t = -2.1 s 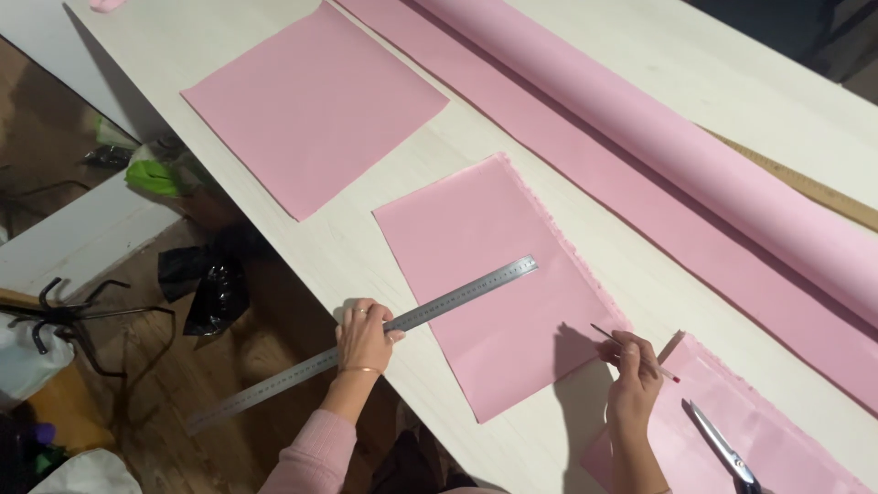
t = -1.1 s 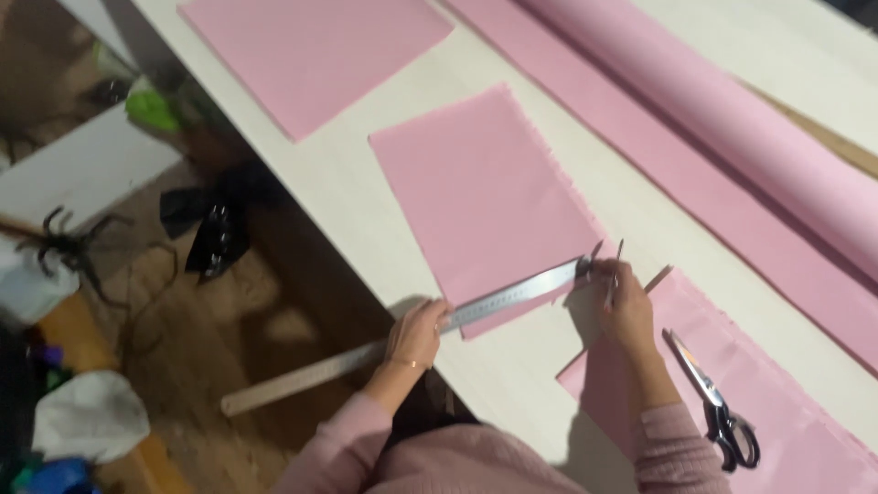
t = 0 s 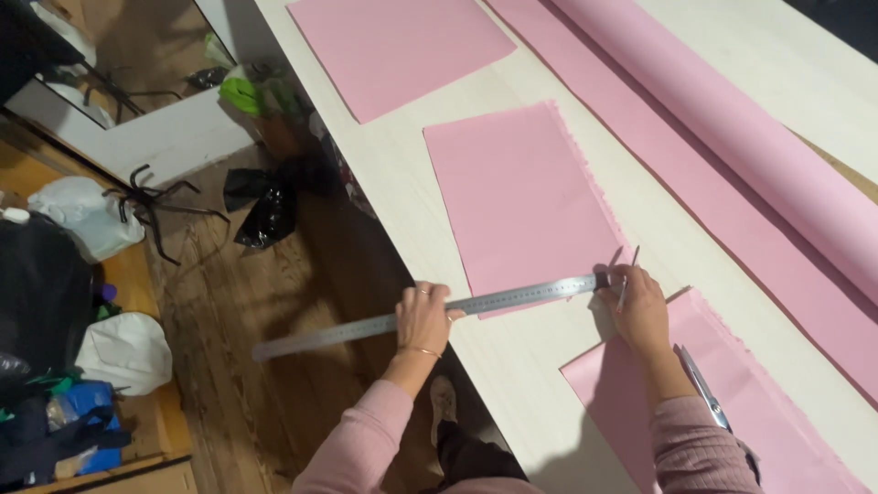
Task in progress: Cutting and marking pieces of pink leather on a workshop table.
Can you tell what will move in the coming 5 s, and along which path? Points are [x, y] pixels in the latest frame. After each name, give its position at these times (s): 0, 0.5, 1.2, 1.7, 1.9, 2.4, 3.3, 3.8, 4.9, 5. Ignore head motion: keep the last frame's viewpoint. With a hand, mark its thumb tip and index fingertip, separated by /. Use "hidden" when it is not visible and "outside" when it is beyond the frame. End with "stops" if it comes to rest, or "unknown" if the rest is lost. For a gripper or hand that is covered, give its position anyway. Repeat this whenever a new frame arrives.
steel ruler: [432, 314] [419, 285] [468, 304] [454, 302] [457, 291] [443, 288] [430, 309] stops
thin pen with red end: [628, 276] [643, 279] [644, 278] [651, 276] [661, 277] [617, 273] [619, 260] stops
left hand: [462, 311]/[451, 296] [422, 282]/[413, 298] [491, 319]/[466, 295] [486, 314]/[461, 292] [474, 294]/[460, 263] [462, 298]/[467, 270] [442, 309]/[452, 297] [448, 316]/[462, 302] [462, 316]/[467, 306] [461, 316]/[466, 305]
right hand: [600, 292]/[615, 271] [607, 285]/[638, 263] [618, 285]/[637, 265] [623, 283]/[644, 263] [633, 280]/[654, 260] [615, 290]/[610, 266] [600, 266]/[610, 257] [596, 274]/[607, 256] [605, 272]/[612, 257] [604, 271]/[611, 256]

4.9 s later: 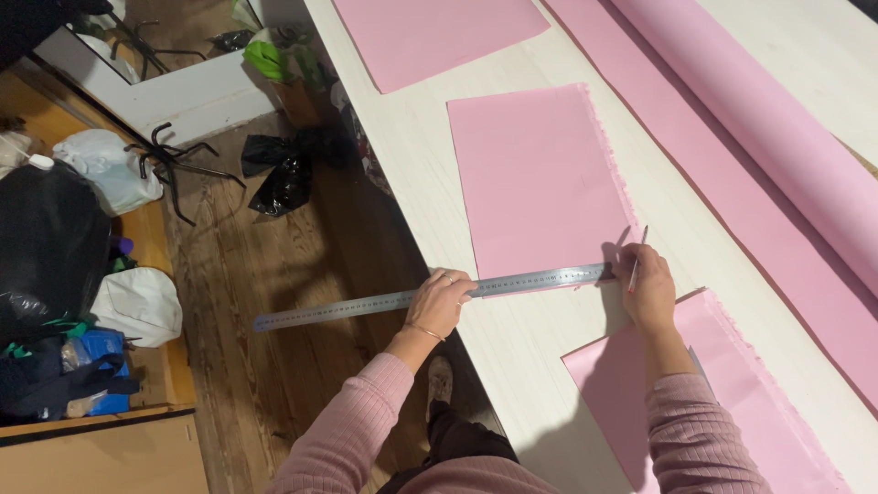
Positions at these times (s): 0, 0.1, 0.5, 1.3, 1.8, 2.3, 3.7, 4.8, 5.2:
steel ruler: [438, 295] [437, 294] [439, 295] [436, 295] [435, 295] [430, 297] [422, 295] [379, 206] [515, 184]
thin pen with red end: [638, 257] [638, 257] [639, 256] [639, 257] [637, 255] [672, 269] [634, 275] [626, 262] [619, 260]
left hand: [468, 298]/[474, 287] [467, 297]/[473, 287] [467, 300]/[473, 289] [463, 297]/[476, 289] [496, 302]/[502, 290] [548, 297]/[560, 284] [544, 297]/[553, 282] [386, 212]/[396, 190] [501, 162]/[520, 149]
right hand: [619, 267]/[627, 251] [618, 266]/[627, 251] [618, 269]/[627, 250] [615, 266]/[627, 249] [614, 264]/[626, 248] [652, 263]/[648, 250] [626, 276]/[620, 269] [618, 276]/[612, 257] [616, 269]/[613, 258]

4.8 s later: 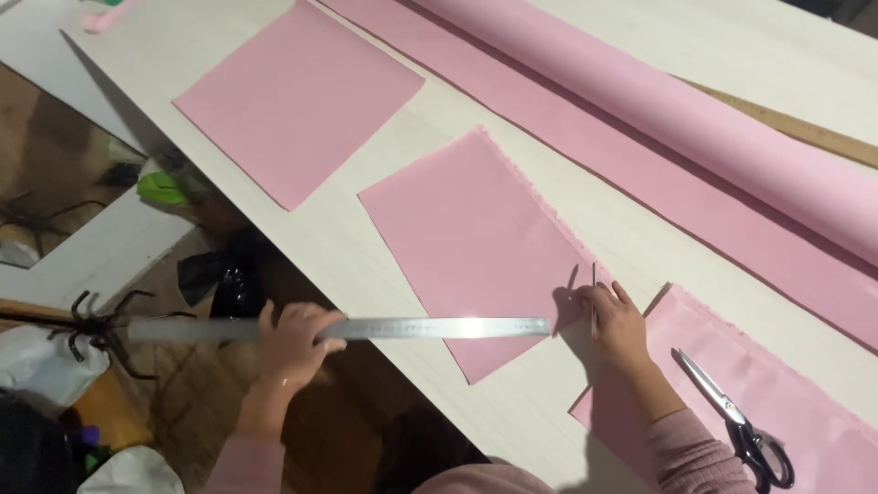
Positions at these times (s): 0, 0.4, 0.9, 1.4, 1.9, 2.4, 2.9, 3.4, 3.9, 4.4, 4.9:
steel ruler: [336, 328] [459, 243] [459, 226] [490, 206] [494, 211] [496, 209] [506, 217] stops
thin pen with red end: [594, 296] [586, 292] [583, 289] [583, 285] [590, 325] [595, 335] [596, 338] [542, 359] [524, 374] [545, 322] [545, 321]
left hand: [345, 345]/[347, 317] [437, 239]/[450, 218] [444, 253]/[458, 227] [474, 240]/[490, 220] [472, 236]/[492, 217] [468, 226]/[485, 210] [356, 186]/[361, 161] [367, 206]/[376, 179] [366, 204]/[373, 180] [466, 218]/[478, 183] [468, 220]/[479, 188]
right hand: [592, 312]/[579, 296] [587, 302]/[580, 291] [576, 308]/[574, 291] [576, 293]/[573, 290] [570, 314]/[588, 304] [575, 326]/[593, 319] [575, 335]/[595, 324] [521, 337]/[537, 338] [503, 378]/[517, 361] [519, 315]/[543, 304] [508, 307]/[547, 312]

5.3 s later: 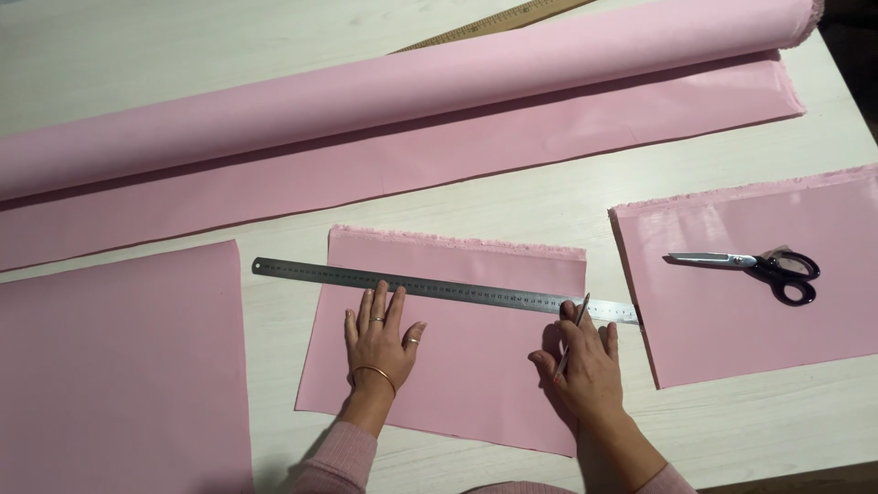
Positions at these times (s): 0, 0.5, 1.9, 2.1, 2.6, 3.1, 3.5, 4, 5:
thin pen with red end: [572, 335] [573, 334] [574, 331] [574, 330] [574, 330] [572, 332] [572, 330] [573, 332] [624, 296]
left hand: [421, 323]/[401, 287] [423, 324]/[401, 287] [422, 321]/[401, 285] [422, 321]/[400, 284] [423, 321]/[401, 284] [418, 315]/[401, 285] [417, 314]/[402, 284] [418, 314]/[402, 283] [433, 337]/[424, 293]
right hand: [534, 354]/[561, 324] [535, 352]/[561, 323] [534, 353]/[559, 324] [533, 354]/[559, 324] [533, 354]/[560, 325] [534, 354]/[559, 323] [535, 351]/[560, 322] [533, 354]/[560, 323] [605, 290]/[604, 291]

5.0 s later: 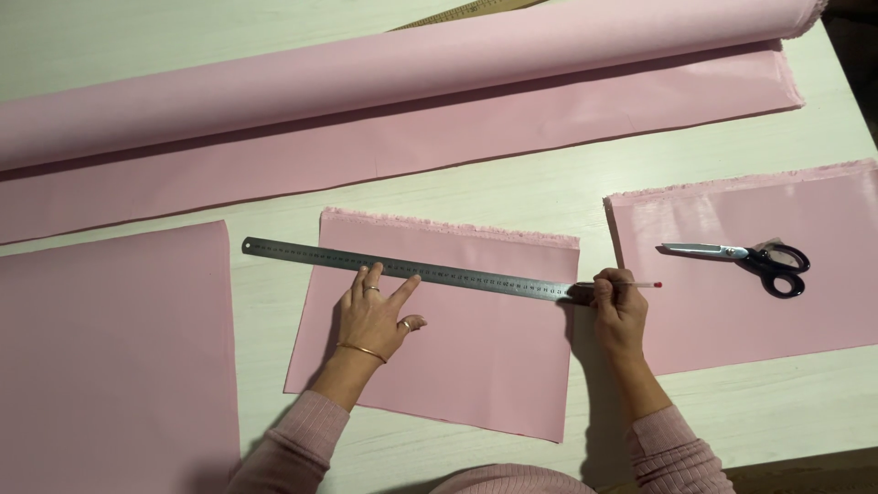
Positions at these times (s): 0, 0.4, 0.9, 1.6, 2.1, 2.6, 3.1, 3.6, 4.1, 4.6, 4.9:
steel ruler: [436, 274] [436, 273] [434, 276] [436, 278] [445, 274] [437, 278] [434, 280] [306, 270] [199, 399] stops
thin pen with red end: [617, 284] [614, 284] [528, 268] [338, 229] [371, 214] [682, 366] [672, 367] [698, 389] [691, 380] [628, 339] [628, 339]
left hand: [426, 321]/[418, 277] [424, 321]/[418, 277] [428, 323]/[418, 276] [419, 321]/[403, 314] [411, 306]/[405, 297] [402, 284]/[397, 258] [399, 279]/[399, 259] [264, 289]/[267, 288] [202, 424]/[193, 418] [255, 410]/[240, 395] [319, 350]/[310, 331]
right hand: [599, 278]/[598, 279] [594, 279]/[593, 281] [506, 266]/[504, 262] [328, 240]/[330, 237] [362, 223]/[358, 223] [662, 350]/[651, 349] [661, 366]/[692, 363] [696, 366]/[713, 359] [709, 386]/[699, 370] [640, 333]/[627, 336] [555, 384]/[544, 369]

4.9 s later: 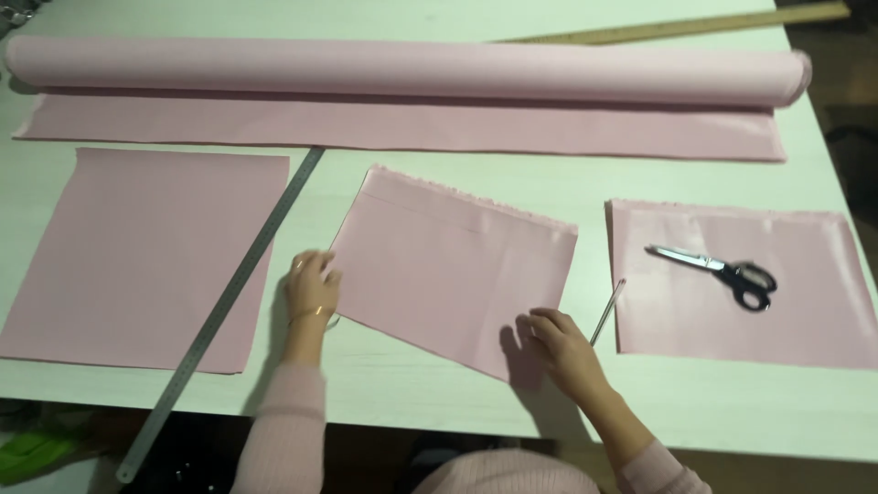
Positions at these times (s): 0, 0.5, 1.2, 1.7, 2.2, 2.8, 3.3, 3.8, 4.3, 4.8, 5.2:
pink leather piece with frayed edge: [453, 272] [452, 272] [440, 162] [474, 195] [454, 279] [446, 278] [453, 274] [456, 264] stops
black-handled scissors: [718, 266] [718, 266] [718, 266] [718, 266] [718, 266] [718, 266] [707, 263] [662, 274] [612, 301] stops
left hand: [335, 276]/[331, 259] [371, 212]/[357, 202] [301, 184]/[301, 179] [329, 202]/[327, 185] [360, 231]/[350, 214] [403, 282]/[384, 259] [488, 278]/[435, 263] [488, 277]/[441, 265] stops
right hand: [534, 338]/[527, 323] [507, 338]/[513, 315] [553, 215]/[555, 201] [550, 229]/[550, 217] [529, 300]/[534, 301] [728, 289]/[723, 274] [745, 287]/[724, 257] [701, 301]/[673, 274] [644, 323]/[618, 300] stops

